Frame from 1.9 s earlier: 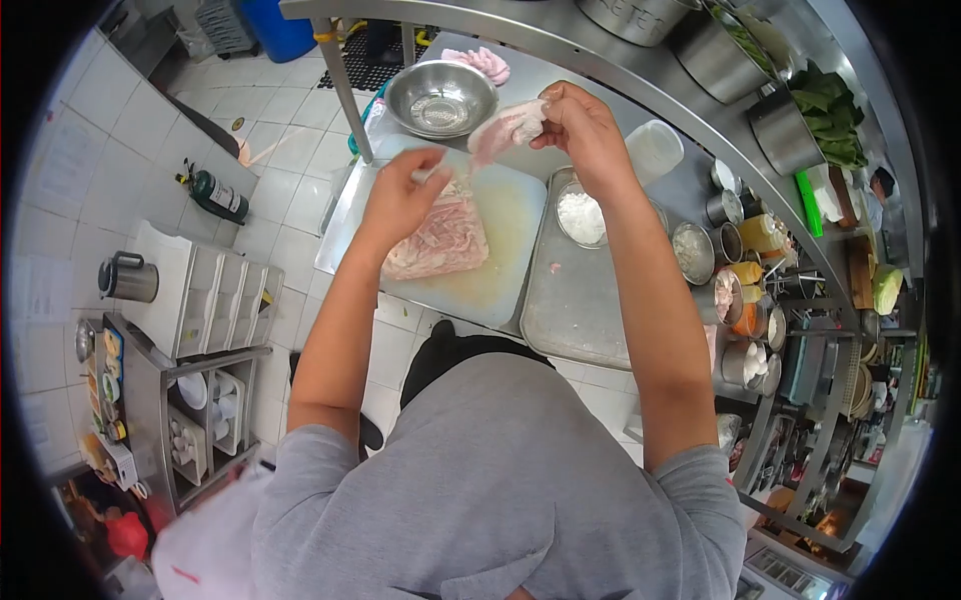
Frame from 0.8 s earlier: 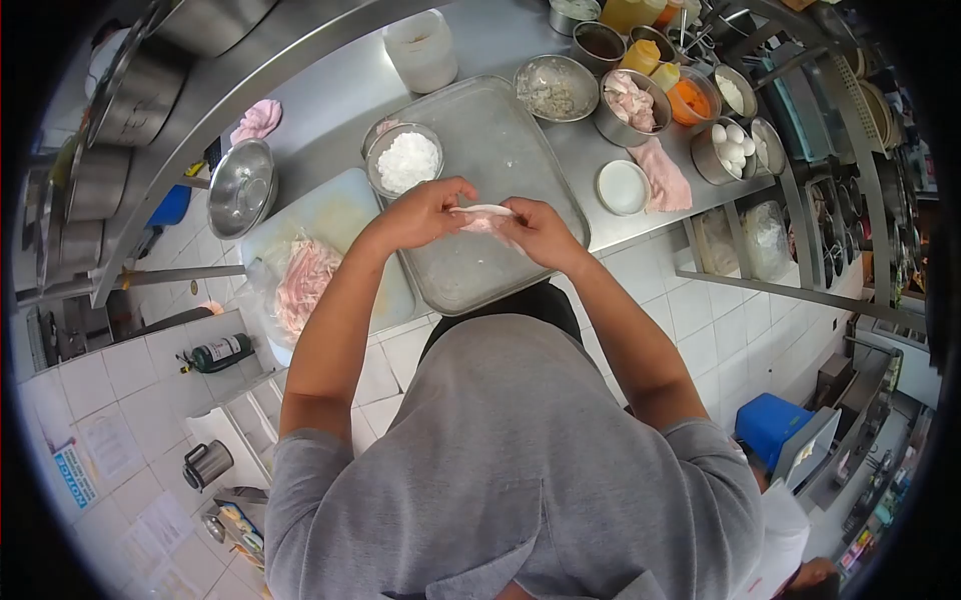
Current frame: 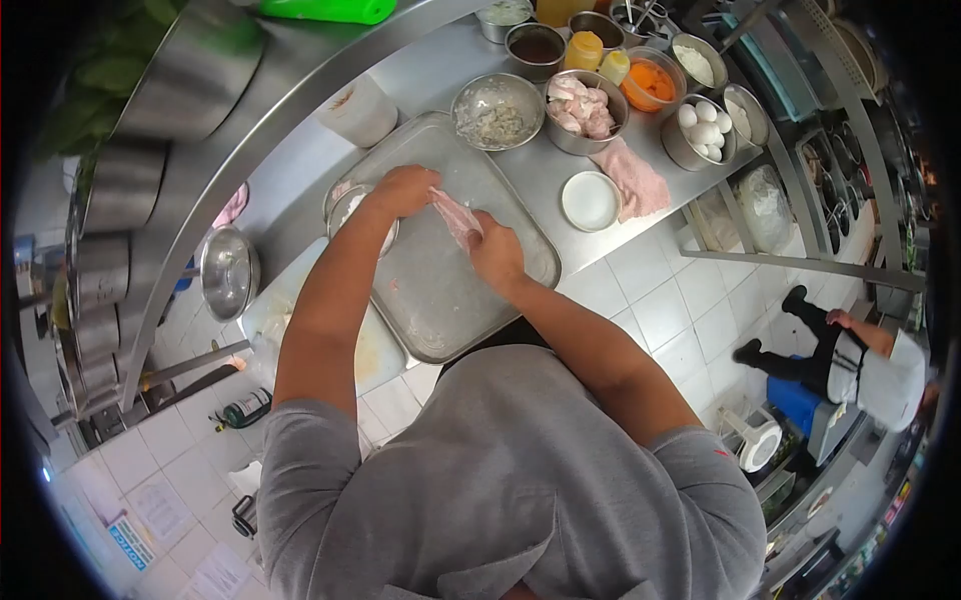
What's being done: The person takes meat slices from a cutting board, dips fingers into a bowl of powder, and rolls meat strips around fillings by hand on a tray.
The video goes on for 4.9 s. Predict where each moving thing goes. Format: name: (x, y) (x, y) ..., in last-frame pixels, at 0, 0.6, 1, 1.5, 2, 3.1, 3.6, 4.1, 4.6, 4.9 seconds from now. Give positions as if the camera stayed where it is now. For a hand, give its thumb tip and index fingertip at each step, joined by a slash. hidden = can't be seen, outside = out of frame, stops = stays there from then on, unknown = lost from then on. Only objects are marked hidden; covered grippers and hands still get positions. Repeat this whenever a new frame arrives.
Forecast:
short thin pink meat slice: hidden hidden hidden hidden hidden (304, 327) (328, 332) (345, 320) (379, 302) (394, 300)
left hand: (433, 197)/(429, 192) (427, 182)/(422, 170) (465, 219)/(431, 184) (452, 249)/(435, 221) (301, 386)/(295, 382) (291, 338)/(309, 345) (320, 321)/(335, 342) (349, 326)/(343, 323) (377, 304)/(378, 304) (402, 305)/(405, 300)
right hand: (474, 231)/(476, 212) (474, 233)/(475, 210) (488, 250)/(496, 217) (497, 268)/(503, 263) (313, 357)/(317, 349) (311, 310)/(318, 305) (363, 303)/(360, 287) (366, 312)/(363, 307) (381, 298)/(397, 301) (390, 300)/(417, 296)

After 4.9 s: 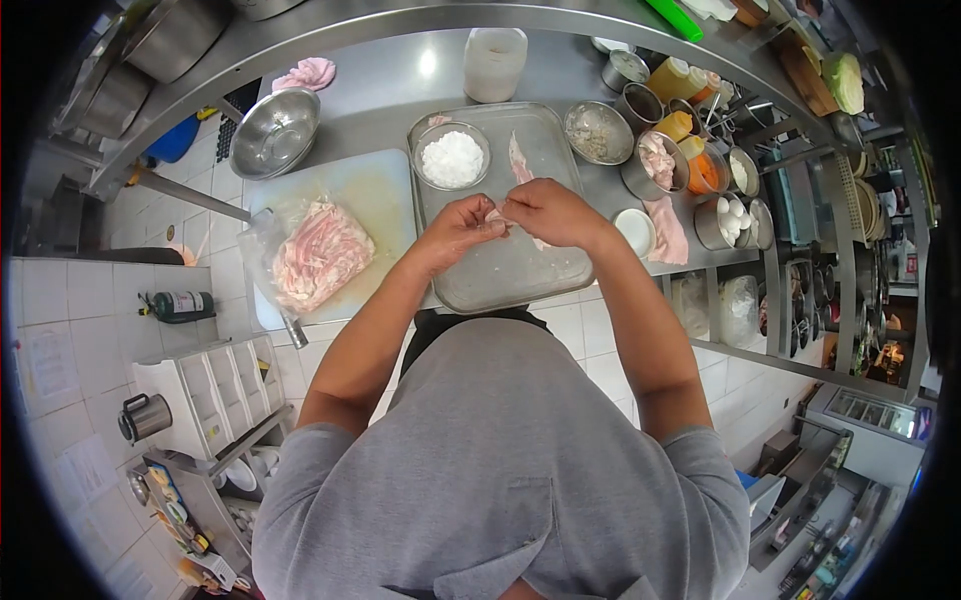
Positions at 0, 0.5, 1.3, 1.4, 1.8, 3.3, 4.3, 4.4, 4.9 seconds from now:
long thin pink meat slice: (520, 165) (520, 165) (520, 165) (520, 165) (520, 165) (532, 180) (527, 170) (525, 167) (535, 191)
short thin pink meat slice: (497, 216) (505, 214) (532, 214) (541, 213) (538, 210) (549, 221) (538, 202) (538, 203) (544, 209)
left hand: (502, 224)/(500, 224) (497, 208)/(509, 213) (511, 200)/(501, 205) (528, 194)/(518, 195) (530, 179)/(529, 174) (545, 227)/(539, 183) (521, 212)/(537, 202) (524, 209)/(538, 202) (531, 197)/(535, 194)
right hand: (503, 211)/(519, 223) (511, 208)/(520, 210) (550, 233)/(552, 235) (551, 237)/(552, 239) (553, 239)/(556, 240) (561, 264)/(568, 266) (538, 220)/(542, 219) (543, 220)/(541, 217) (551, 230)/(548, 223)

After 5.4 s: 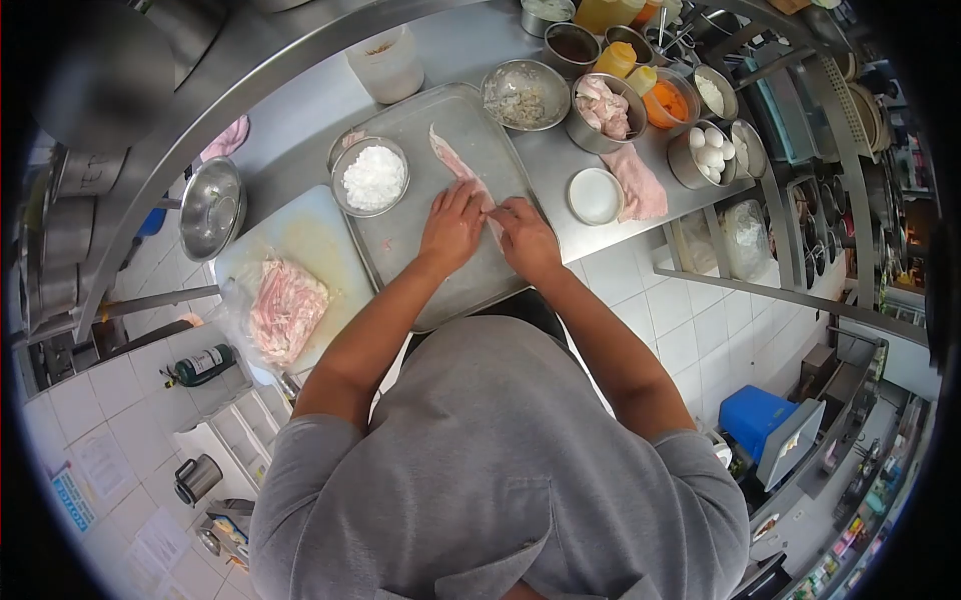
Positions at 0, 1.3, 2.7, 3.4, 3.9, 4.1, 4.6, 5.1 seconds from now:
long thin pink meat slice: (463, 171) (462, 176) (462, 176) (465, 179) (466, 179) (478, 192) (481, 189) (466, 177)
left hand: (480, 217)/(482, 194) (523, 245)/(489, 206) (496, 242)/(495, 230) (507, 250)/(500, 234) (503, 244)/(495, 225) (503, 246)/(501, 231) (501, 246)/(497, 229) (504, 244)/(485, 218)
right hand: (508, 233)/(496, 218) (511, 111)/(505, 105) (519, 259)/(517, 249) (506, 230)/(507, 225) (478, 179)/(470, 175) (411, 171)/(405, 166) (382, 181)/(383, 173) (504, 225)/(494, 219)

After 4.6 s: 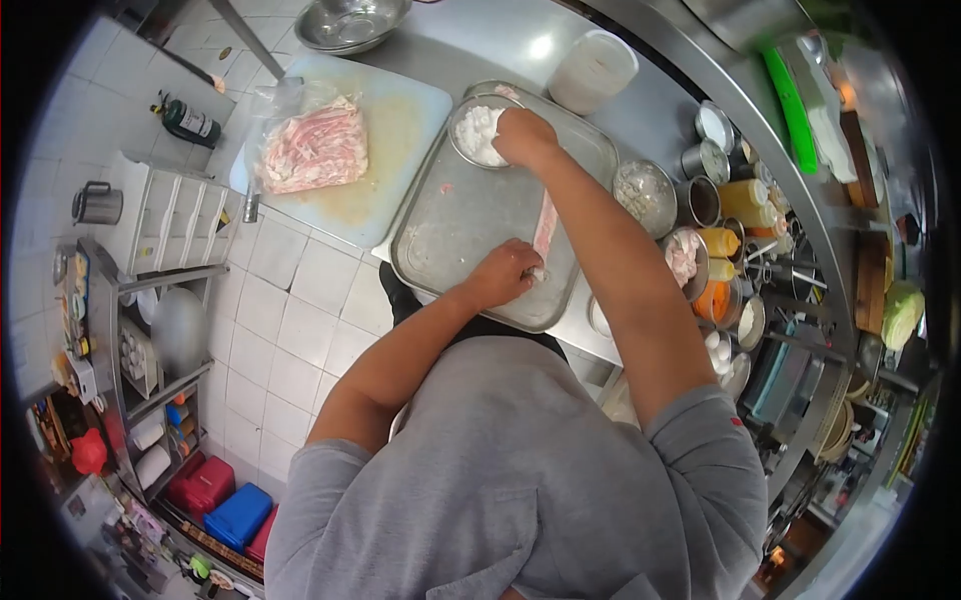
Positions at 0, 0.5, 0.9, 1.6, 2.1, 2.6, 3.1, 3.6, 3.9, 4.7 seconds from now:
long thin pink meat slice: (547, 225) (546, 206) stops
right hand: (501, 144)/(506, 140) (548, 268)/(544, 256) (544, 289)/(543, 268) (538, 293)/(542, 272) (543, 292)/(545, 272) (551, 289)/(550, 269) (551, 277)/(547, 259) (547, 274)/(547, 254) (546, 268)/(546, 250) (547, 265)/(549, 244)

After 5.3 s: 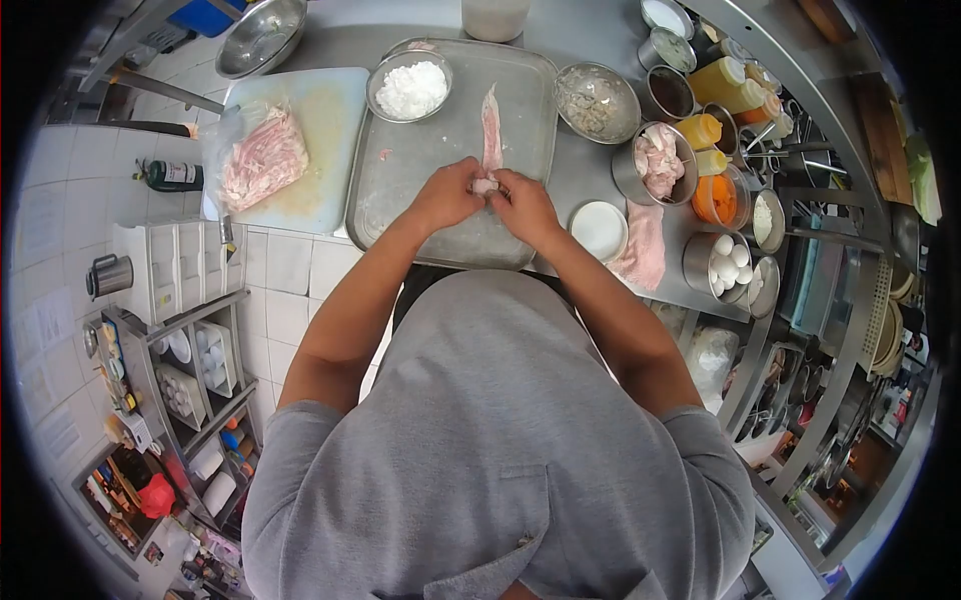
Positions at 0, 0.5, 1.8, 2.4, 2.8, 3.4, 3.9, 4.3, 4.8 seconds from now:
long thin pink meat slice: (491, 147) (484, 140) (487, 153) (485, 157) (483, 161) (482, 166) (477, 176) (480, 169) (476, 179)
right hand: (492, 197)/(493, 176) (482, 153)/(484, 144) (489, 208)/(485, 186) (488, 201)/(487, 179) (486, 195)/(490, 178) (487, 204)/(486, 177) (483, 205)/(480, 186) (487, 194)/(490, 167) (481, 193)/(483, 175)

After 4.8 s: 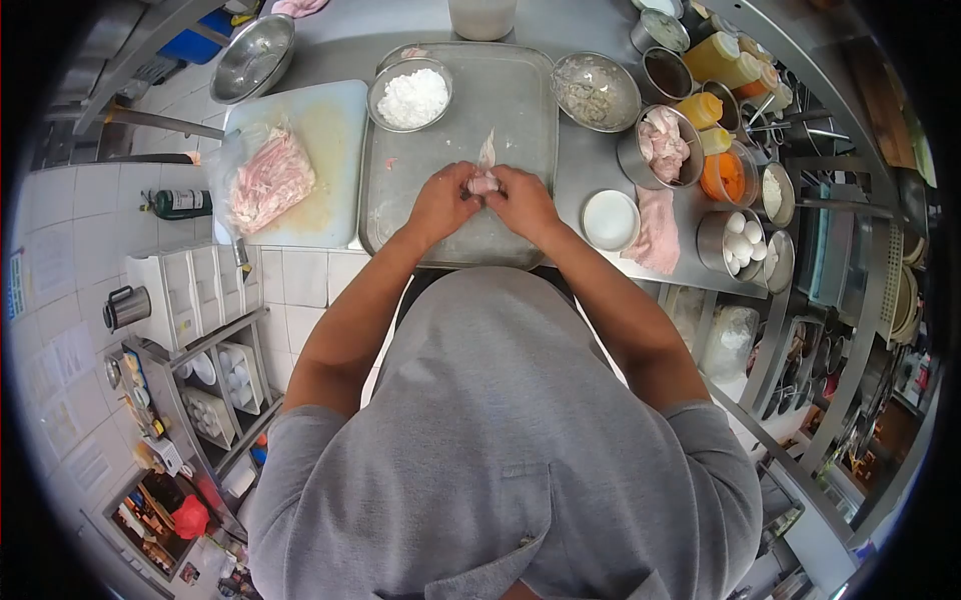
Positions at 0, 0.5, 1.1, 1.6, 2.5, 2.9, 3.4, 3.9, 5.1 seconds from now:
long thin pink meat slice: (483, 180) (485, 184) (483, 184) (482, 187) (484, 180) (482, 186) (484, 180) (485, 172) (458, 181)
left hand: (480, 197)/(477, 177) (477, 182)/(468, 172) (479, 196)/(482, 180) (481, 197)/(483, 181) (479, 189)/(478, 174) (479, 197)/(475, 172) (478, 183)/(475, 170) (475, 171)/(472, 161) (467, 200)/(454, 166)
right hand: (490, 193)/(490, 175) (488, 200)/(493, 183) (507, 176)/(492, 171) (509, 166)/(493, 153) (497, 202)/(489, 176) (489, 203)/(489, 180) (494, 197)/(492, 174) (484, 185)/(492, 171) (471, 180)/(462, 192)

